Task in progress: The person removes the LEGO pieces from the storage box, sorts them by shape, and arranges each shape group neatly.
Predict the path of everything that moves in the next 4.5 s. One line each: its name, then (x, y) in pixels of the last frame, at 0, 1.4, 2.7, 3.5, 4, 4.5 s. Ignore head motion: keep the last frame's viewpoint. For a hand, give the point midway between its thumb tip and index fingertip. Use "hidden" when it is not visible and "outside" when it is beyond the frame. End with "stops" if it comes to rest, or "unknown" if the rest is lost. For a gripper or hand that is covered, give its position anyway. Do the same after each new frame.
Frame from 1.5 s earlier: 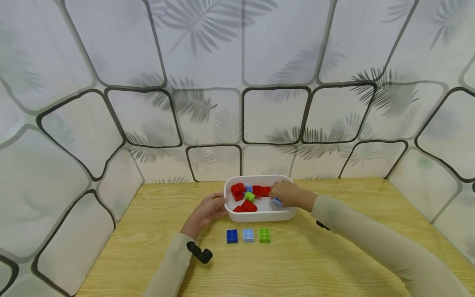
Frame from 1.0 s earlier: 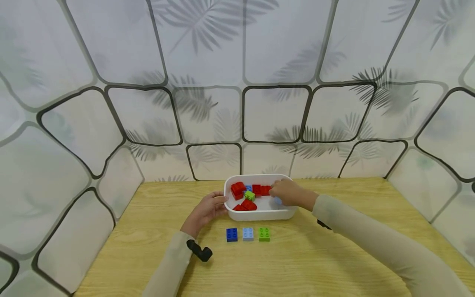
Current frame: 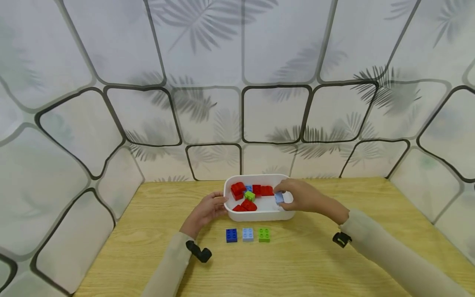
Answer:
light blue square LEGO brick: (279, 198) (280, 235) stops
right hand: (277, 199) (279, 234) (281, 234) (279, 235) (278, 234) (276, 220)

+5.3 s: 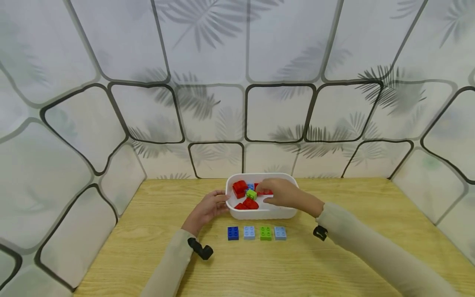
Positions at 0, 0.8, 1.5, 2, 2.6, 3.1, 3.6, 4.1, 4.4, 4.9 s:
lime green square LEGO brick: (252, 195) (251, 195) (251, 196) (254, 197) (256, 198) (262, 196) (272, 197) (279, 207) (284, 212) (291, 217)
right hand: (260, 198) (251, 194) (251, 195) (254, 198) (258, 196) (262, 195) (273, 198) (281, 208) (286, 213) (292, 217)

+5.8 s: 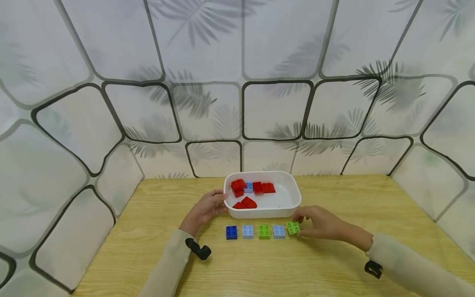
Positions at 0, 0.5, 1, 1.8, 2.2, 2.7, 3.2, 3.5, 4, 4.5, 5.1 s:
right hand: (294, 228) (295, 230) (295, 231) (294, 229) (295, 223) (281, 205) (259, 191) (250, 186) (248, 187) (248, 187) (250, 190)

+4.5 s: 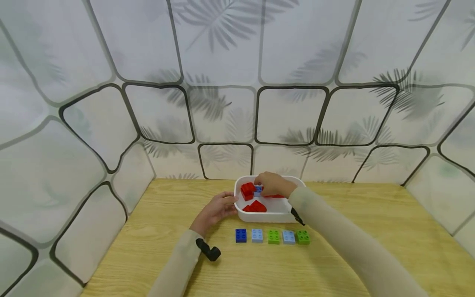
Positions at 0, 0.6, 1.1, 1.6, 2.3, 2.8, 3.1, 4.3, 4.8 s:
light blue square LEGO brick: (258, 191) (258, 192) (257, 192) (260, 195) (263, 193) (287, 200) (304, 205) (323, 232) (322, 234)
right hand: (258, 190) (260, 194) (257, 193) (260, 197) (262, 194) (285, 200) (303, 206) (320, 234) (316, 236)

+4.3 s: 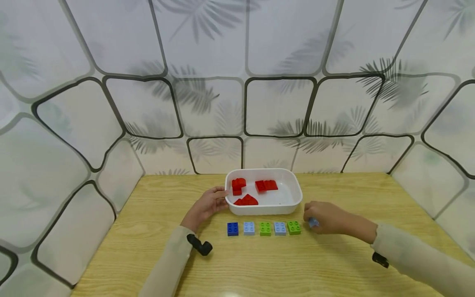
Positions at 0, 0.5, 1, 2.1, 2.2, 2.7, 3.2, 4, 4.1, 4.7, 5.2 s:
right hand: (310, 225) (306, 226) (302, 228) (303, 227) (302, 227) (302, 227) (296, 213) (257, 180) (253, 178) (243, 181) (241, 182)

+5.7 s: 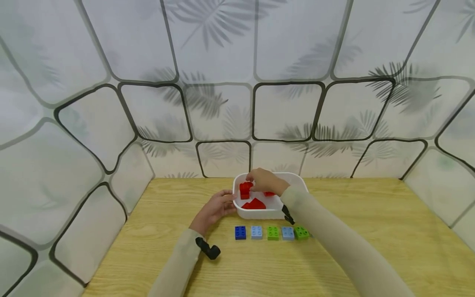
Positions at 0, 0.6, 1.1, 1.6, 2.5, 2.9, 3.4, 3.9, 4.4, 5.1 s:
red rectangular LEGO brick: (246, 186) (247, 187) (249, 186) (256, 190) (251, 247) (248, 250) (248, 253) (243, 252) stops
right hand: (248, 185) (249, 187) (252, 186) (256, 191) (253, 246) (249, 251) (247, 256) (244, 255) stops

